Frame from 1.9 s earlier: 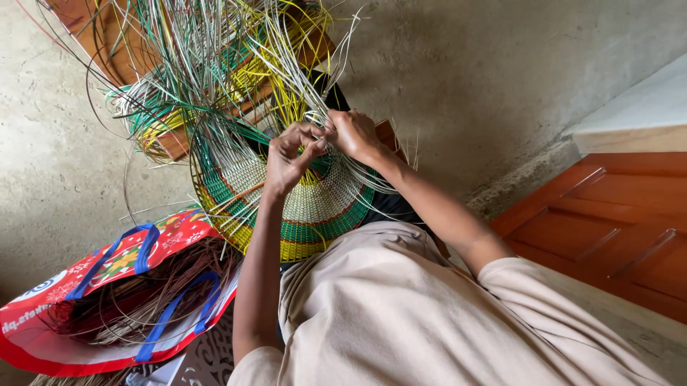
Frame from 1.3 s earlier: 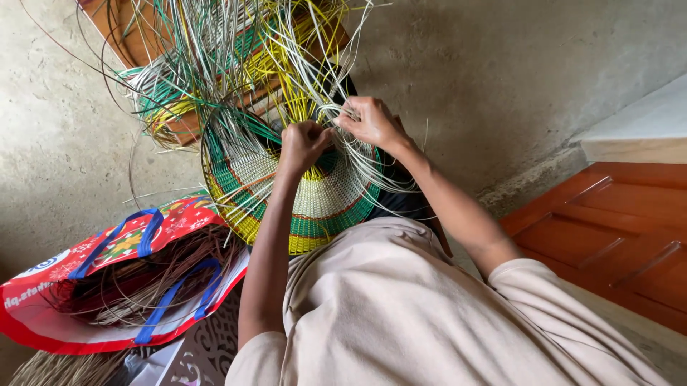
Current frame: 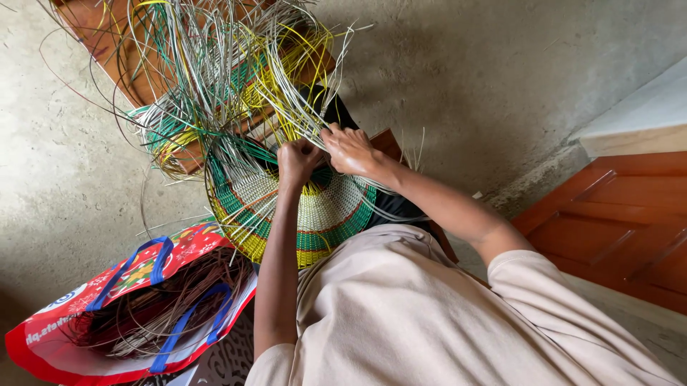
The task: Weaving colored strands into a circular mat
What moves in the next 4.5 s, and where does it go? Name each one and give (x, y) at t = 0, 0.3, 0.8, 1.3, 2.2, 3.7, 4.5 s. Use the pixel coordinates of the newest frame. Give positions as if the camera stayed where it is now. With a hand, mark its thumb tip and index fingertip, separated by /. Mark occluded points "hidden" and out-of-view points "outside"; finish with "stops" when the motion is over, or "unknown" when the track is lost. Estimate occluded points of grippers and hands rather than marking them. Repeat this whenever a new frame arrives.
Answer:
bunch of white weaving strands: (308, 120) (307, 126) (302, 116) (303, 112) (298, 118) (297, 118) (292, 101)
right hand: (338, 151)/(330, 139) (336, 149)/(337, 150) (306, 136)/(307, 134) (317, 125)/(327, 131) (326, 151)/(321, 138) (316, 145)/(309, 136) (308, 119)/(316, 120)

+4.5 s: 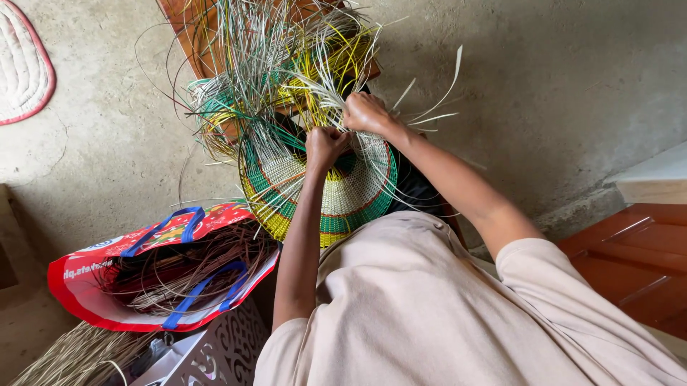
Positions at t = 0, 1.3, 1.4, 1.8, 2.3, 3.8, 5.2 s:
bunch of white weaving strands: (335, 101) (335, 93) (339, 101) (343, 104) (339, 101) (343, 115) (344, 104)
right hand: (346, 119)/(353, 121) (330, 117)/(338, 116) (344, 118)/(356, 117) (353, 117)/(363, 123) (348, 115)/(357, 121) (362, 135)/(363, 126) (351, 120)/(356, 133)

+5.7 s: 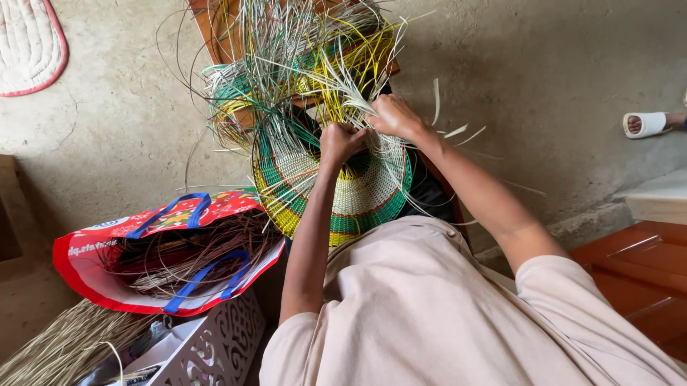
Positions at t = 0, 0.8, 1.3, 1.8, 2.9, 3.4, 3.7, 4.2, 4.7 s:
bunch of white weaving strands: (360, 103) (360, 113) (370, 108) (352, 97) (353, 98) (361, 114) (358, 111) (352, 115) (355, 99)
right hand: (369, 120)/(378, 124) (364, 138)/(373, 141) (383, 127)/(392, 137) (356, 111)/(369, 117) (368, 115)/(374, 117) (363, 141)/(377, 140) (379, 115)/(374, 113) (378, 117)/(380, 121) (359, 109)/(372, 113)

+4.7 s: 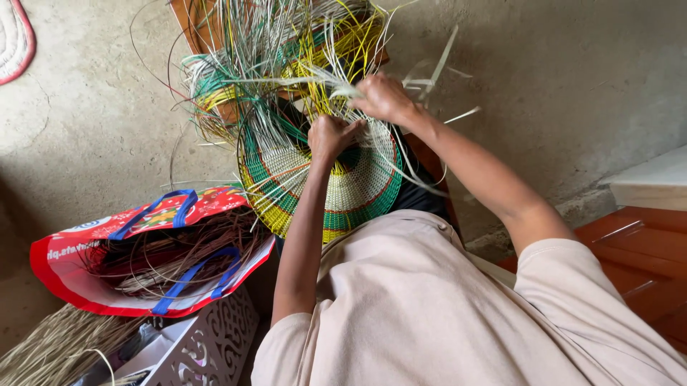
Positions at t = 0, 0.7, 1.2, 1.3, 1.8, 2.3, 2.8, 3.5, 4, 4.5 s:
bunch of white weaving strands: (347, 90) (344, 87) (365, 105) (366, 103) (341, 88) (347, 88) (352, 108) (350, 96) (359, 104) (348, 84)
right hand: (351, 99)/(365, 104) (351, 102)/(356, 106) (383, 120)/(396, 120) (383, 120)/(397, 120) (339, 101)/(351, 103) (363, 94)/(369, 101) (355, 134)/(372, 133) (373, 105)/(376, 105) (390, 110)/(394, 117) (356, 100)/(356, 106)

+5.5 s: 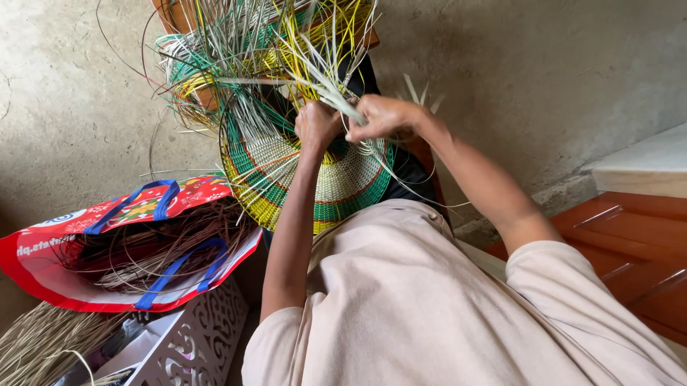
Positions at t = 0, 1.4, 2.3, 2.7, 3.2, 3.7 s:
bunch of white weaving strands: (343, 105) (356, 94) (364, 89) (351, 80) (335, 71) (351, 67)
right hand: (352, 135)/(363, 136) (373, 103)/(379, 104) (385, 111)/(396, 116) (352, 95)/(350, 99) (336, 85)/(343, 87) (346, 84)/(347, 86)

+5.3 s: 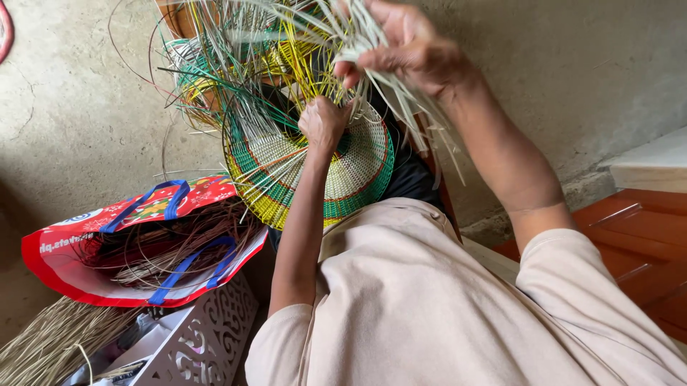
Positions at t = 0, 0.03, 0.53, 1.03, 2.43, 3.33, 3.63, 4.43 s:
bunch of white weaving strands: (367, 45) (367, 41) (473, 63) (473, 110) (341, 89) (367, 105) (368, 101) (378, 113)
left hand: (356, 100)/(328, 119) (357, 100)/(329, 120) (358, 101)/(327, 121) (358, 100)/(324, 121) (347, 106)/(329, 131) (327, 115)/(325, 126) (326, 120)/(325, 130) (324, 127)/(322, 135)
right hand: (366, 64)/outside (369, 53)/outside outside/(661, 9) (625, 108)/(667, 94) (288, 6)/(291, 24) (361, 86)/(365, 87) (357, 63)/(358, 65) (381, 68)/(384, 72)

